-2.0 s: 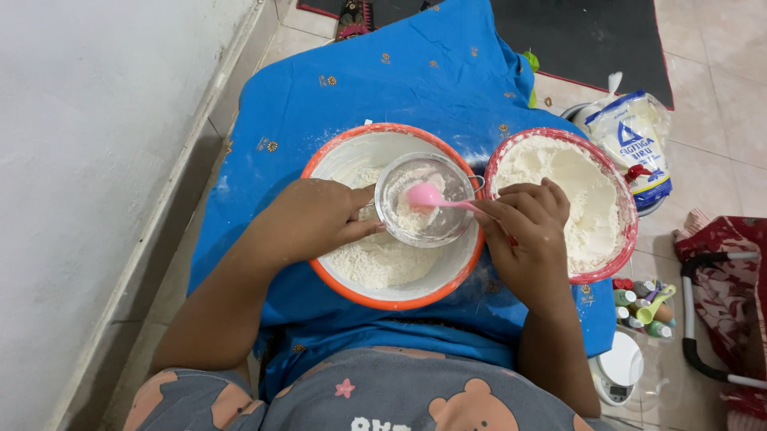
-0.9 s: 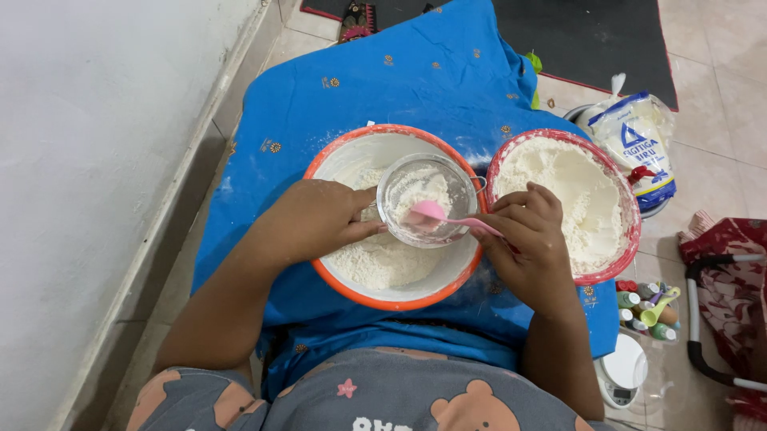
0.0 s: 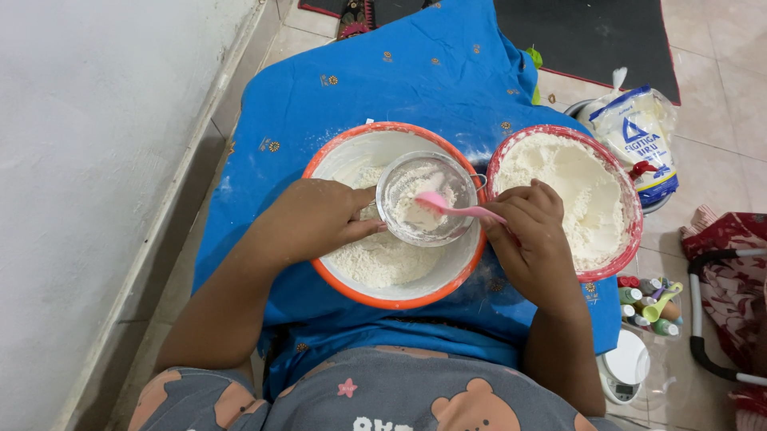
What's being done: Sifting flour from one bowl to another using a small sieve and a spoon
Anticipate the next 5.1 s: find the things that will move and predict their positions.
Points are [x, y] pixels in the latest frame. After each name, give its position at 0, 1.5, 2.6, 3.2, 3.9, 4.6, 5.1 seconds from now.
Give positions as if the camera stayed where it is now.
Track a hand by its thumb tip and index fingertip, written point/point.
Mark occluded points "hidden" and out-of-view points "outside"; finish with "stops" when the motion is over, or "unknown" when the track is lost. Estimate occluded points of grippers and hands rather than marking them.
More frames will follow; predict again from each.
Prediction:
pink plastic spoon: [449, 210] [452, 197] [442, 213] [430, 210] [430, 211] [423, 214] [459, 188]
right hand: [481, 214]/[473, 207] [475, 213]/[474, 199] [467, 227]/[466, 212] [455, 232]/[454, 214] [457, 229]/[455, 213] [452, 235]/[450, 214] [476, 212]/[480, 192]

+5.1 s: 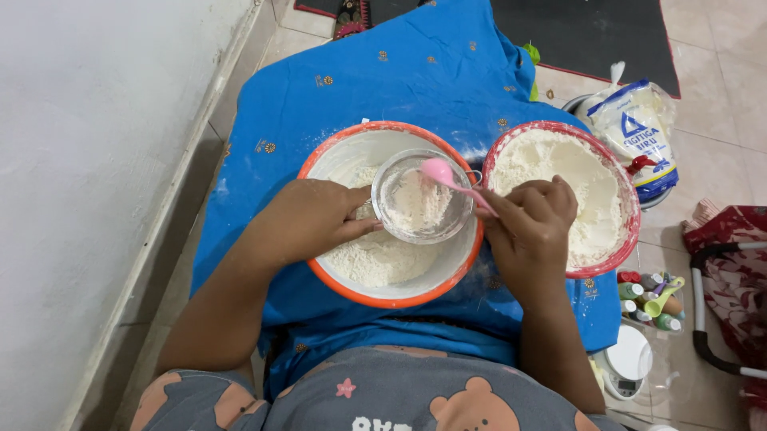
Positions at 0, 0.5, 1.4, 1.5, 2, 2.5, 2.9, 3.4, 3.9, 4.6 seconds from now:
pink plastic spoon: [455, 186] [448, 195] [436, 227] [439, 232] [436, 218] [446, 193] [436, 214] [433, 230] [433, 202] [442, 201]
left hand: [374, 222]/[364, 202] [373, 224]/[363, 205] [376, 225]/[354, 215] [377, 225]/[353, 216] [377, 222]/[358, 209] [376, 223]/[359, 210] [374, 223]/[362, 206] [375, 225]/[355, 214] [374, 225]/[363, 205] [375, 224]/[368, 202]
right hand: [473, 210]/[477, 189] [477, 219]/[476, 199] [472, 240]/[463, 220] [472, 242]/[464, 226] [456, 232]/[456, 214] [462, 217]/[465, 197] [455, 228]/[458, 214] [460, 240]/[453, 226] [458, 225]/[456, 205] [463, 218]/[466, 203]

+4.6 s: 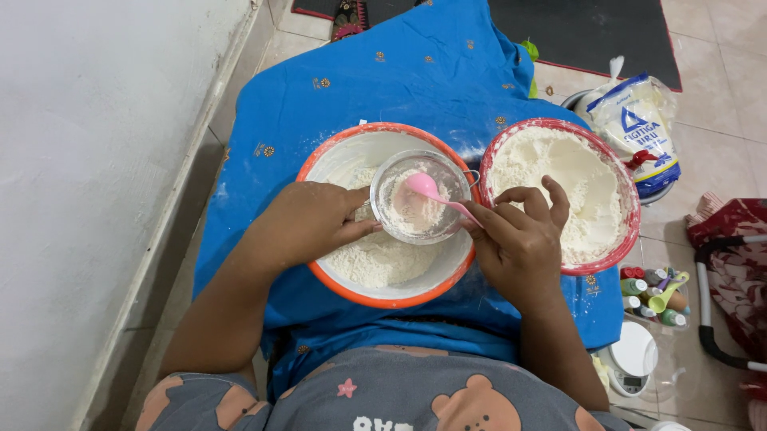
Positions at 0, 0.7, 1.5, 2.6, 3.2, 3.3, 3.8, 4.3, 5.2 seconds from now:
left hand: [373, 224]/[366, 202] [369, 229]/[359, 186] [442, 408]/[480, 409] unknown

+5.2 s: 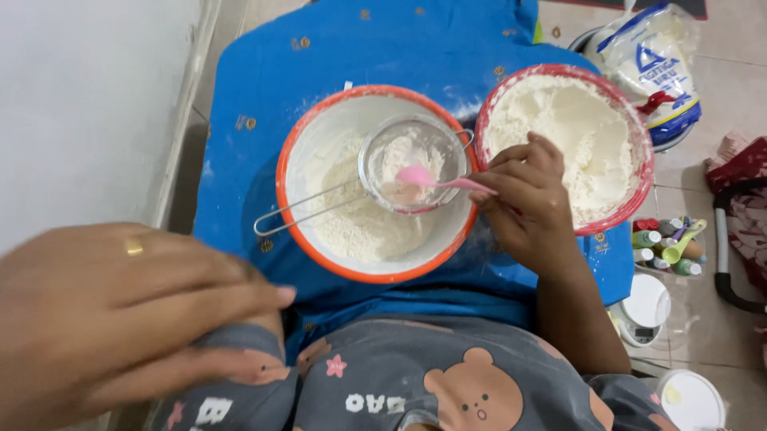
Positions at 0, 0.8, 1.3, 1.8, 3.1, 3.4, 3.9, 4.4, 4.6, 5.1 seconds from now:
pink plastic spoon: [439, 183] [444, 177] [444, 154] [425, 161] [429, 159] [436, 178] [435, 154] [430, 189] [447, 175] [446, 173]
small metal sieve: [412, 164] [415, 149] [418, 158] [417, 156] [418, 161] stops
left hand: [239, 367]/[274, 292] [340, 190]/[337, 174] [349, 191]/[356, 159] [348, 191]/[352, 170] stops
right hand: [467, 194]/[464, 183] [472, 184]/[468, 171] [464, 166]/[465, 148] [449, 177]/[449, 159] [450, 174]/[455, 159] [459, 185]/[456, 174] [456, 177]/[458, 159] [454, 201]/[449, 185] [471, 184]/[465, 168] [479, 178]/[466, 166]

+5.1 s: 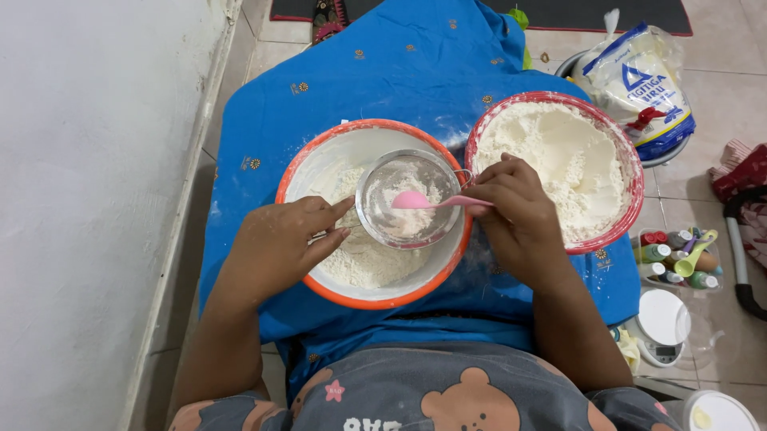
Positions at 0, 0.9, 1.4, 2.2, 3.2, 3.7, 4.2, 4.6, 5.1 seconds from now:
pink plastic spoon: [434, 205] [436, 200] [429, 210] [429, 190] [421, 200] [428, 196] [426, 209] [427, 186] [436, 210]
right hand: [464, 208]/[453, 197] [463, 195]/[458, 193] [455, 210]/[452, 204] [452, 200]/[452, 188] [446, 213]/[446, 200] [451, 203]/[453, 195] [448, 215]/[447, 205] [445, 208]/[447, 188] [467, 217]/[454, 207]

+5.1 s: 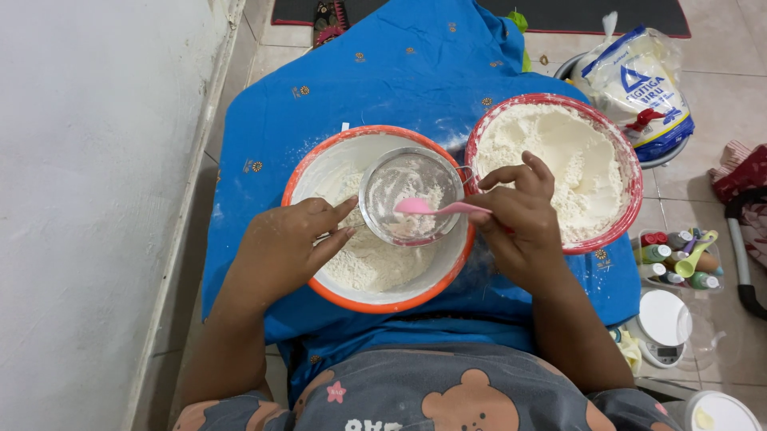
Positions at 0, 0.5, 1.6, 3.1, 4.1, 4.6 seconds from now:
pink plastic spoon: [435, 212] [412, 202] [424, 224] [453, 198] [434, 213] [437, 219]
right hand: [466, 218]/[453, 209] [439, 217]/[441, 203] [446, 231]/[448, 221] [484, 203]/[471, 192] [472, 210]/[461, 206] [459, 220]/[457, 211]

